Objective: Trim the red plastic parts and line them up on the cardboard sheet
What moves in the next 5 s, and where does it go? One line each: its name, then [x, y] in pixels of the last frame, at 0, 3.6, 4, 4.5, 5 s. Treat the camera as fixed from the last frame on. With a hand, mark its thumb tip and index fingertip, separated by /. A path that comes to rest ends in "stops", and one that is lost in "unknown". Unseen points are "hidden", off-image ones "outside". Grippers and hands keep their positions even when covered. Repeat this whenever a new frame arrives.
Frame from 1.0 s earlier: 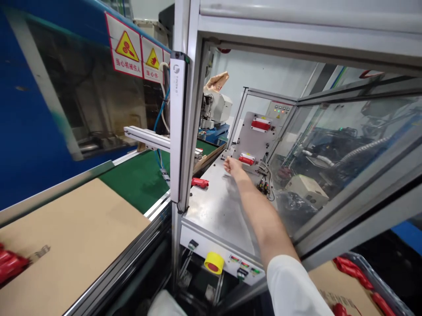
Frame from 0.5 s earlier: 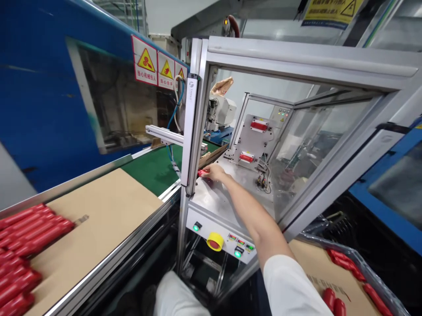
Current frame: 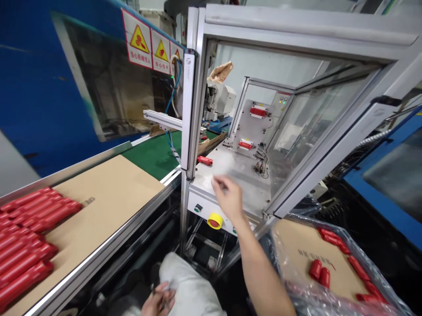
red plastic part: hidden [144, 229] [113, 309] [124, 309] outside
metal trimming knife: [160, 297] [183, 255] [174, 272] [159, 279] [155, 285]
left hand: [167, 268]/[171, 274] [133, 233]/[137, 223] [124, 298]/outside [134, 298]/outside [131, 302]/outside
right hand: [214, 183]/[214, 181] [179, 266]/[176, 257] [170, 280]/[161, 265] [160, 285]/[148, 272] [157, 285]/[143, 272]

